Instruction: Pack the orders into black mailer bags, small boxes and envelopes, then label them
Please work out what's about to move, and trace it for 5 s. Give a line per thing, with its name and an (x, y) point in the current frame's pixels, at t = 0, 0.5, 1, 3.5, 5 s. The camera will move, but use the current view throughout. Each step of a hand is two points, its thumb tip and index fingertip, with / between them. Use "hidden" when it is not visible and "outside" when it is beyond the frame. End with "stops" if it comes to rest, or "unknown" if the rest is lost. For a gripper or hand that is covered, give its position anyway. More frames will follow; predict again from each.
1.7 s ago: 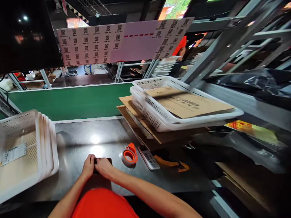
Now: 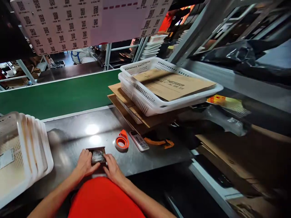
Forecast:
small cardboard box: (97, 156) (97, 153) (96, 153) (94, 165) (84, 166)
orange tape dispenser: (122, 141) (122, 141) (122, 141) hidden (79, 170)
left hand: (99, 162)/(94, 159) (101, 163)/(100, 155) (102, 157)/(103, 148) (89, 173)/(93, 159) (75, 160)/(77, 163)

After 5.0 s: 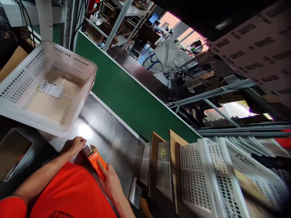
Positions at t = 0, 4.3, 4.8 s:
small cardboard box: (89, 152) (117, 173) (117, 173)
white shipping label: (50, 88) (50, 88) (72, 89)
left hand: (86, 140)/(86, 144) (83, 114)/(85, 112) (70, 94)/(71, 95)

